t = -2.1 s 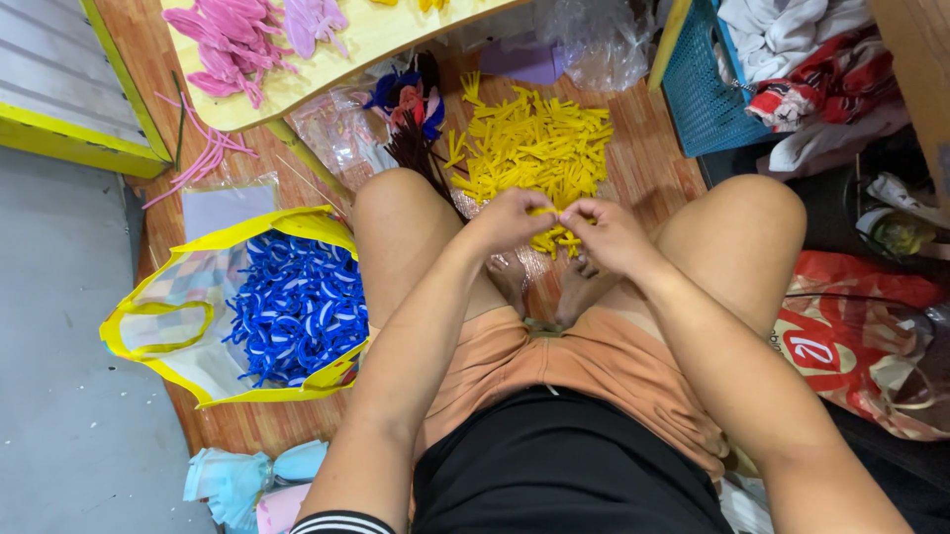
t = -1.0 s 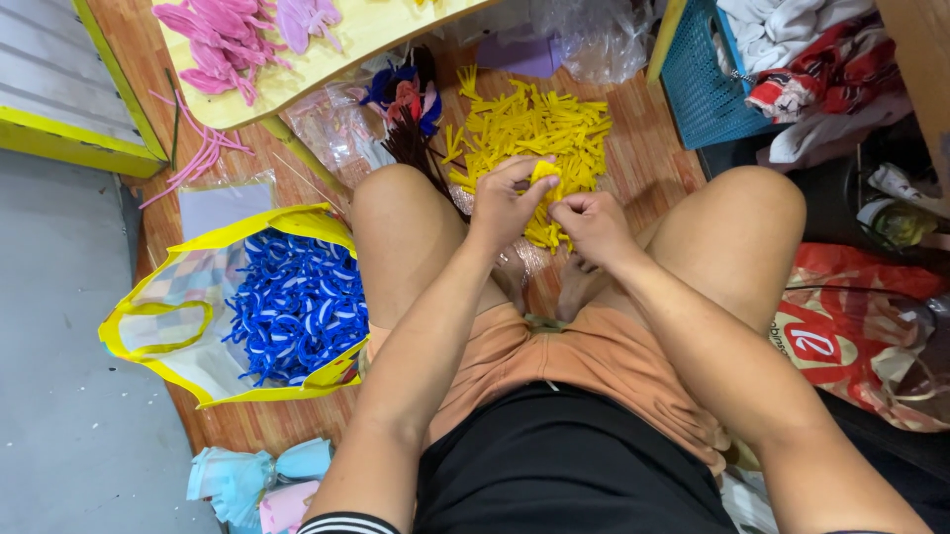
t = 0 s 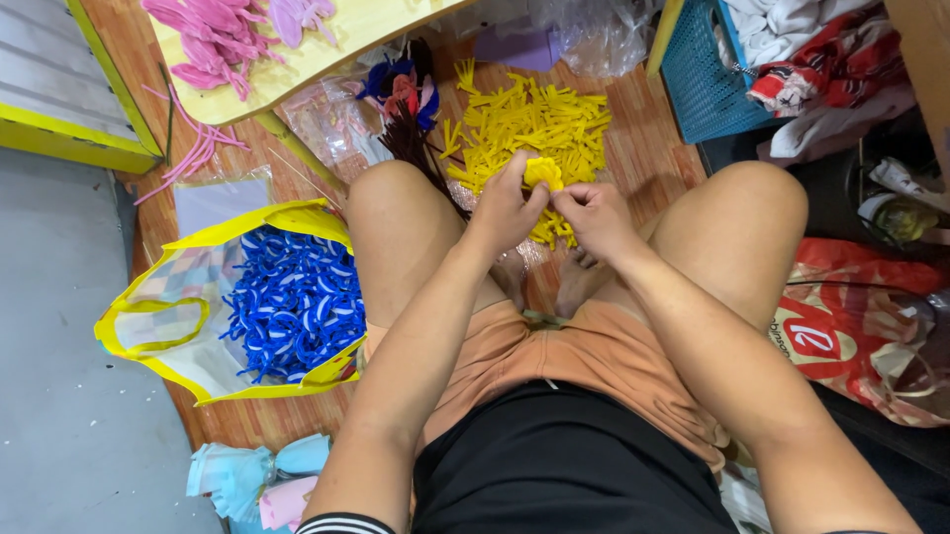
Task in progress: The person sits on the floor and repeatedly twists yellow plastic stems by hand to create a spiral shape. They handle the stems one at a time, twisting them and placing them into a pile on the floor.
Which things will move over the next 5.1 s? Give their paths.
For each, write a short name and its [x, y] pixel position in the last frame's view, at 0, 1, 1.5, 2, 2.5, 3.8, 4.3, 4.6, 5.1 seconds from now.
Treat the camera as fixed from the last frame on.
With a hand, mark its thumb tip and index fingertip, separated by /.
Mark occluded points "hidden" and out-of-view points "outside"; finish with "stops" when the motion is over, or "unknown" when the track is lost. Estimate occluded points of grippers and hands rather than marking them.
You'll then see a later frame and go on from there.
yellow pipe-cleaner petal: [542, 174] [536, 185] [535, 180] [544, 165] [544, 174] [581, 43] hidden hidden hidden
left hand: [544, 188]/[540, 162] [540, 191]/[550, 170] [543, 200]/[548, 164] [540, 181]/[541, 176] [542, 187]/[542, 175] [547, 171]/[543, 151] [554, 169]/[555, 156] [553, 164]/[553, 151] [480, 151]/[483, 145]
right hand: [556, 195]/[561, 216] [558, 200]/[558, 214] [557, 203]/[559, 218] [559, 187]/[561, 209] [556, 197]/[559, 215] [617, 44]/[608, 22] unknown

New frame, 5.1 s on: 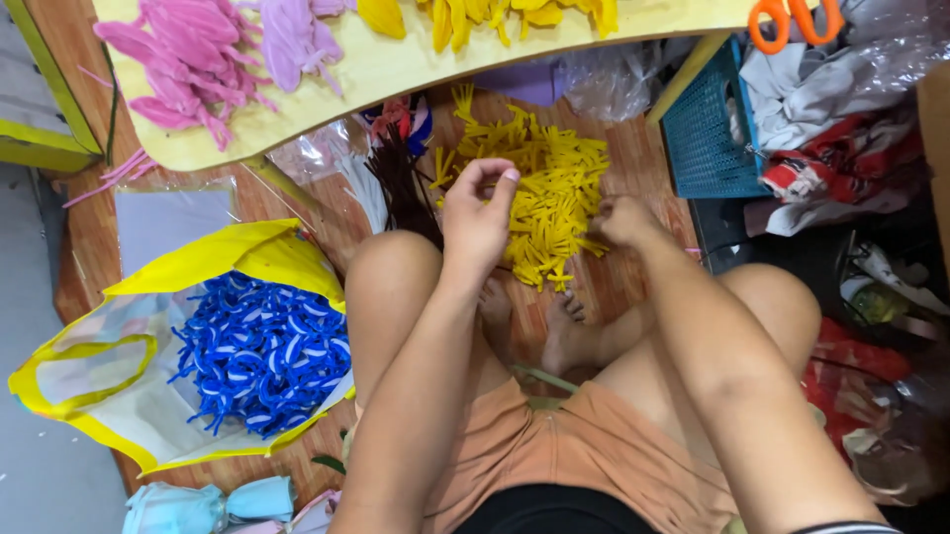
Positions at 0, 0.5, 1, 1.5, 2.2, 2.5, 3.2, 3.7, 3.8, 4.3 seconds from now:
yellow pipe-cleaner petal: hidden hidden hidden [575, 178] [598, 239] [605, 238] [621, 232] [649, 230] [668, 219] [673, 214]
left hand: [513, 173]/[514, 165] [526, 194]/[526, 189] [564, 196]/[548, 183] [575, 188]/[568, 167] [602, 248]/[608, 229] [596, 238]/[596, 222] [607, 238]/[603, 213] [608, 235]/[606, 215] [600, 228]/[598, 209] [585, 216]/[578, 188]
right hand: [595, 215]/[595, 207] [526, 233]/[531, 217] [550, 230]/[550, 211] [587, 259]/[591, 219] [618, 235]/[619, 227] [650, 217]/[646, 221] [629, 242]/[627, 223] [647, 220]/[648, 229] [674, 206]/[677, 221] [669, 209]/[668, 209]

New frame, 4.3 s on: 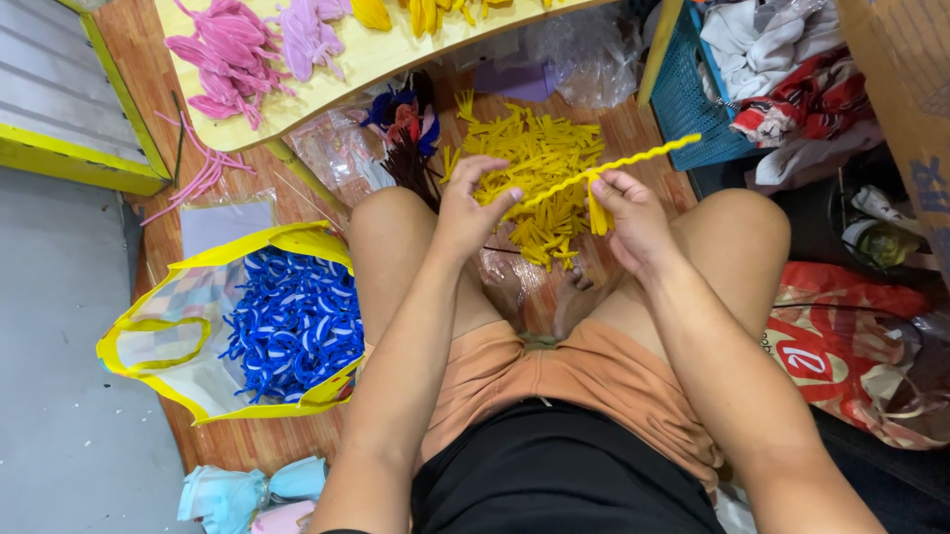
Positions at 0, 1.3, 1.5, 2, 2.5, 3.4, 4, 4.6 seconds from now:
yellow pipe-cleaner petal: [594, 181] [527, 206] [528, 207] [523, 200] [522, 203] [537, 198] [552, 199] [527, 186]
left hand: [514, 188]/[507, 166] [523, 196]/[518, 184] [522, 195]/[520, 184] [519, 187]/[524, 180] [540, 224]/[539, 202] [537, 217]/[540, 200] [545, 207]/[549, 206] [518, 182]/[519, 181]
right hand: [595, 179]/[596, 180] [551, 230]/[550, 212] [552, 220]/[553, 212] [543, 238]/[541, 216] [554, 219]/[554, 220] [564, 204]/[569, 205] [581, 183]/[585, 197] [542, 209]/[551, 204]

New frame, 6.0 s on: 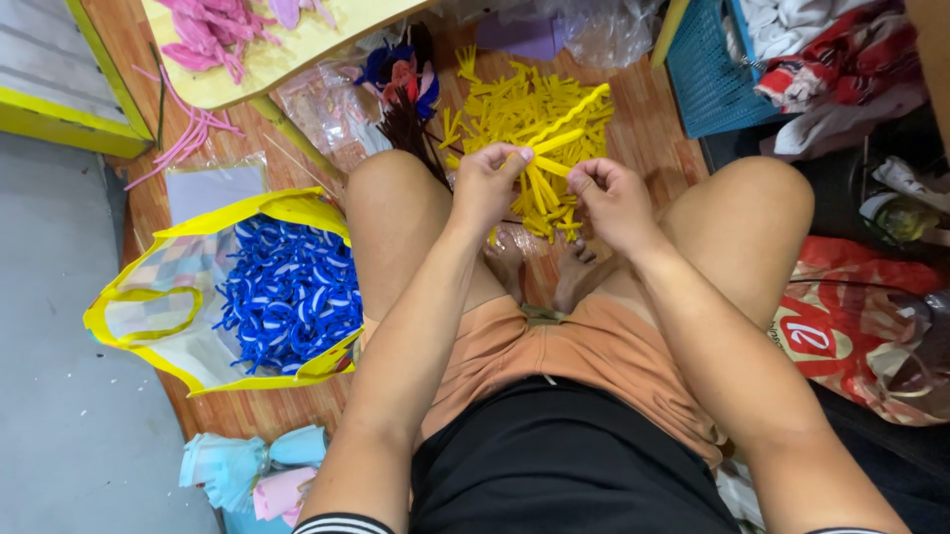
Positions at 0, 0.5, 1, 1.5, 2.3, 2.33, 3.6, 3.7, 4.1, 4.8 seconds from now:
left hand: [527, 153]/[529, 157] [526, 144]/[525, 149] [547, 172]/[540, 158] [531, 151]/[534, 156] [535, 161]/[540, 160] [535, 161]/[539, 159] [548, 176]/[544, 174] [547, 173]/[544, 168] [540, 177]/[539, 176] [537, 161]/[534, 165]
right hand: [571, 171]/[568, 177] [546, 184]/[551, 178] [566, 168]/[565, 162] [544, 192]/[542, 189] [568, 173]/[566, 174] [568, 173]/[566, 174] [553, 184]/[553, 184] [555, 184]/[555, 182] [560, 185]/[559, 181] [551, 185]/[548, 181]

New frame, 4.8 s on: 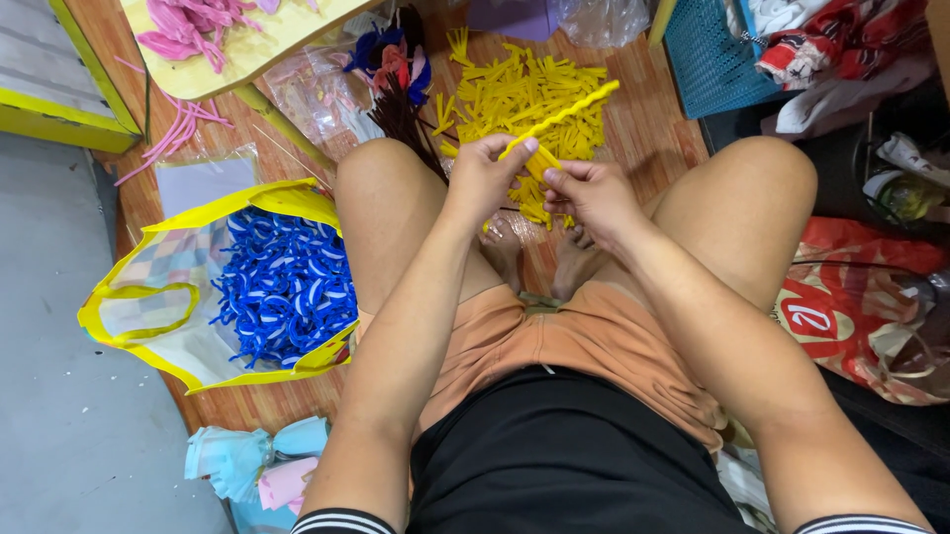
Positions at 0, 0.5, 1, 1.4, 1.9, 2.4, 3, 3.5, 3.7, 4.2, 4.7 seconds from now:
yellow pipe-cleaner petal: [539, 156] [532, 155] [552, 143] [551, 138] [542, 142] [549, 150] [539, 136] [540, 134] [541, 134] [537, 126] [541, 166]
left hand: [532, 145]/[529, 150] [523, 134]/[528, 137] [538, 147]/[538, 139] [547, 153]/[530, 108] [547, 171]/[571, 151] [542, 180]/[568, 164] [538, 158]/[559, 132] [538, 157]/[561, 130] [539, 159]/[562, 131] [541, 154]/[559, 122] [532, 146]/[536, 127]
right hand: [547, 170]/[544, 166] [539, 174]/[535, 173] [557, 162]/[553, 159] [552, 161]/[544, 159] [574, 141]/[586, 123] [576, 159]/[565, 154] [571, 147]/[563, 148] [550, 162]/[544, 174] [545, 167]/[542, 175] [542, 159]/[536, 165] [548, 177]/[548, 191]

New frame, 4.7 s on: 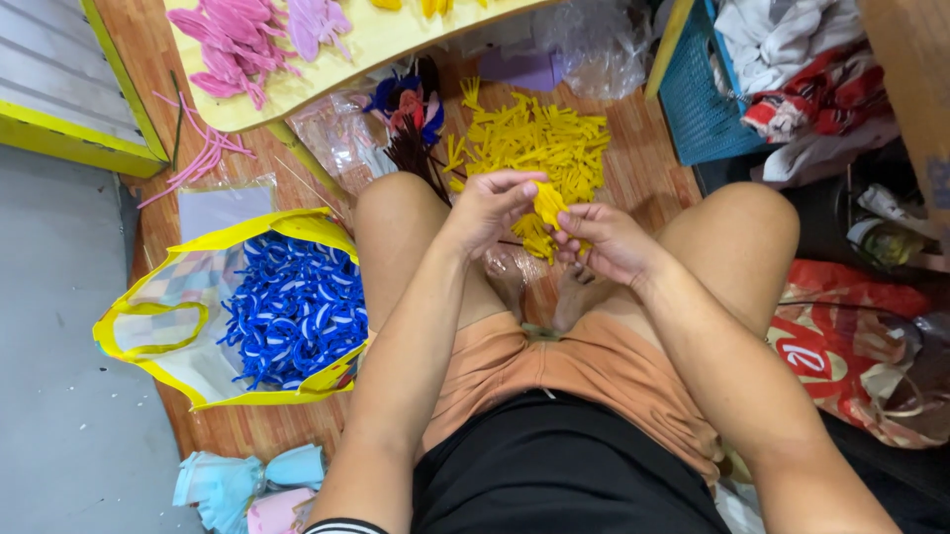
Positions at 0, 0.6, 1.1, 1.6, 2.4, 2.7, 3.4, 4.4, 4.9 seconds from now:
yellow pipe-cleaner petal: [548, 205] [547, 207] [555, 188] [559, 180] [559, 175] [559, 175] [540, 224] [538, 221] [545, 232]
left hand: [540, 187]/[544, 170] [541, 177]/[545, 173] [552, 188]/[546, 151] [564, 210]/[580, 182] [546, 191]/[562, 155] [549, 193]/[564, 155] [543, 213]/[547, 214] [548, 216]/[554, 218] [548, 233]/[536, 250]
right hand: [554, 215]/[553, 228] [551, 214]/[551, 231] [555, 205]/[552, 217] [566, 202]/[563, 209] [571, 191]/[590, 162] [574, 188]/[592, 163] [554, 223]/[558, 202] [554, 219]/[554, 205] [550, 229]/[546, 222]

